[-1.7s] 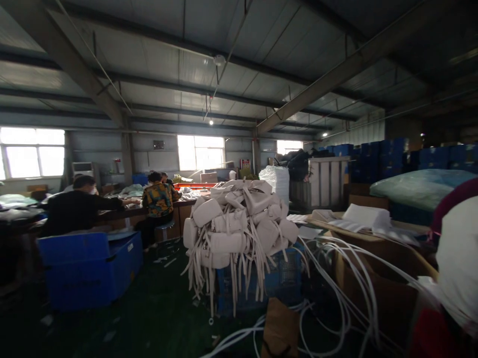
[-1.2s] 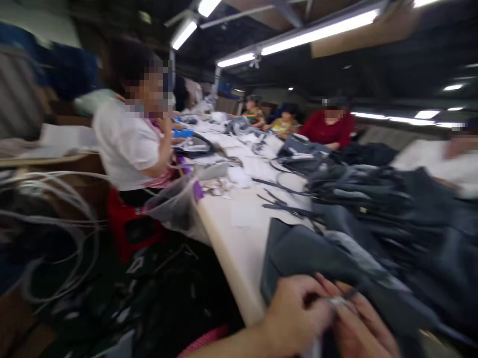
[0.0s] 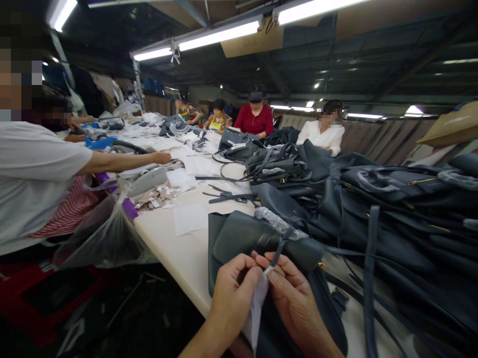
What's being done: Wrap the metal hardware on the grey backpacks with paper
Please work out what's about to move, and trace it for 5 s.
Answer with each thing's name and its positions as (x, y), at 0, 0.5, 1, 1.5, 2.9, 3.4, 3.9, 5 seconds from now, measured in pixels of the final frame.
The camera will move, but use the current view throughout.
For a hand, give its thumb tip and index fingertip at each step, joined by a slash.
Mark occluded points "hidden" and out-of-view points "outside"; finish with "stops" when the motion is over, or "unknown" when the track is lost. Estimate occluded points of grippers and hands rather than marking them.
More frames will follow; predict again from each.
grey backpack: (269, 271) (267, 269) (267, 266) (264, 268) (201, 254) hidden hidden hidden
grey backpack: (281, 203) (281, 203) (281, 203) (281, 203) (281, 203) (281, 203) (286, 223) (261, 287)
white wrapping paper: (258, 300) (251, 297) (253, 292) (258, 302) hidden hidden hidden hidden
left hand: (262, 267)/(262, 277) (254, 258)/(243, 260) (262, 277)/(263, 279) (262, 283)/(253, 281) unknown
right hand: (272, 270)/(267, 256) (269, 271)/(265, 257) (271, 273)/(267, 258) (266, 269)/(261, 253) (257, 246)/(237, 236) unknown

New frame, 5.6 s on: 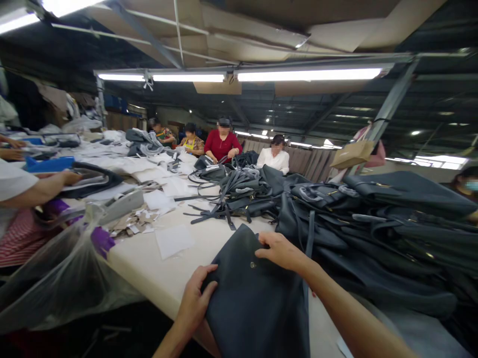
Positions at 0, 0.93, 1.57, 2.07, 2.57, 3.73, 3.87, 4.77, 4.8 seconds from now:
grey backpack: (254, 293) (258, 307) (266, 298) (278, 286) (313, 276) (282, 275) (280, 275) (273, 274) (272, 274)
left hand: (214, 281)/(218, 268) (258, 273)/(264, 283) (221, 278)/(242, 272) unknown
right hand: (261, 251)/(262, 249) (262, 256)/(253, 253) (258, 247)/(247, 245) (249, 236)/(262, 249) (287, 249)/(276, 243) (321, 316)/(324, 325) (321, 314)/(321, 321) (313, 305)/(314, 318) (313, 305)/(314, 317)

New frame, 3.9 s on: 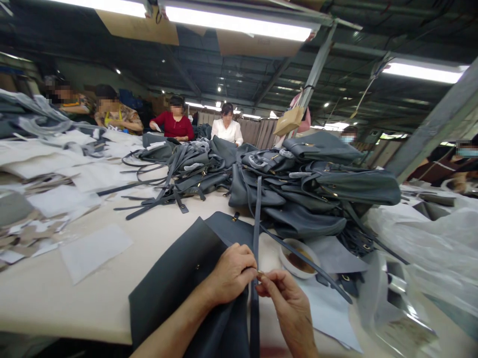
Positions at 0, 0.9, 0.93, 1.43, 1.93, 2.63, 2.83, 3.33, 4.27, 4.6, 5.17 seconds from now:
grey backpack: (198, 288) (197, 292) (197, 292) (197, 292) (196, 286) (197, 273) (196, 271) (191, 288) (194, 311) (192, 314) (191, 315)
left hand: (256, 271)/(255, 281) (253, 273)/(248, 282) (253, 272)/(248, 281) (252, 268)/(249, 277) (249, 274)/(250, 281) (248, 298)/(253, 299) (247, 294)/(252, 293) (195, 296)/(220, 266) (211, 267)/(220, 265) (209, 269)/(222, 285) (213, 271)/(223, 294)
right hand: (263, 278)/(264, 281) (257, 272)/(258, 283) (257, 271)/(258, 282) (265, 280)/(266, 290) (262, 261)/(262, 268) (244, 240)/(253, 252) (245, 230)/(245, 233) (253, 273)/(240, 268) (239, 320)/(225, 319) (225, 308)/(229, 322) unknown

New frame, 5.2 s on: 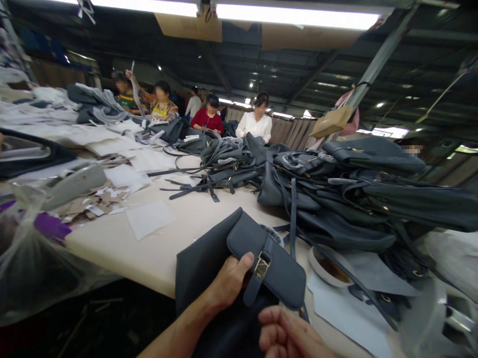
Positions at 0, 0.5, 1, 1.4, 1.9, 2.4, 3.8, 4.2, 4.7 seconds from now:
grey backpack: (233, 281) (239, 280) (245, 277) (246, 276) (248, 280) (246, 279) (248, 283) (244, 283) (241, 286)
left hand: (255, 250)/(259, 273) (263, 271)/(254, 303) (271, 290)/(272, 286) (274, 297)/(265, 296) (282, 267)/(276, 273) (273, 302)/(260, 301) (269, 284)/(278, 298) (274, 313)/(274, 309) (301, 332)/(305, 310)

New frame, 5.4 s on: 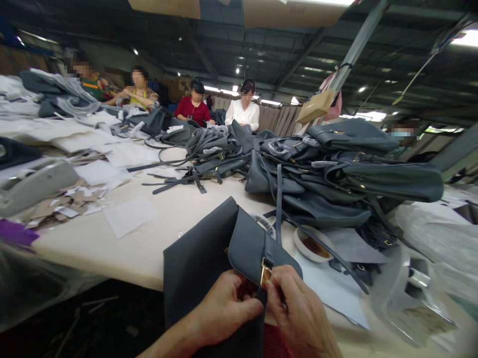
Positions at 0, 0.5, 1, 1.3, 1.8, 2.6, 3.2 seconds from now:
left hand: (265, 312)/(279, 290) (263, 309)/(276, 287) (264, 286)/(268, 295) (264, 278)/(260, 290) (258, 287)/(259, 301) stops
right hand: (273, 282)/(271, 295) (270, 275)/(274, 291) (266, 269)/(270, 281) (272, 278)/(269, 281) (272, 281)/(269, 294) (265, 279)/(263, 294) (275, 273)/(268, 277)

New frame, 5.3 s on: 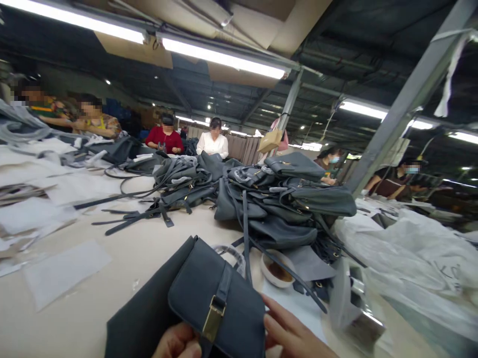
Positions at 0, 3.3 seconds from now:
grey backpack: (190, 310) (174, 300)
right hand: (263, 318)/(255, 294) (221, 303)/(220, 278)

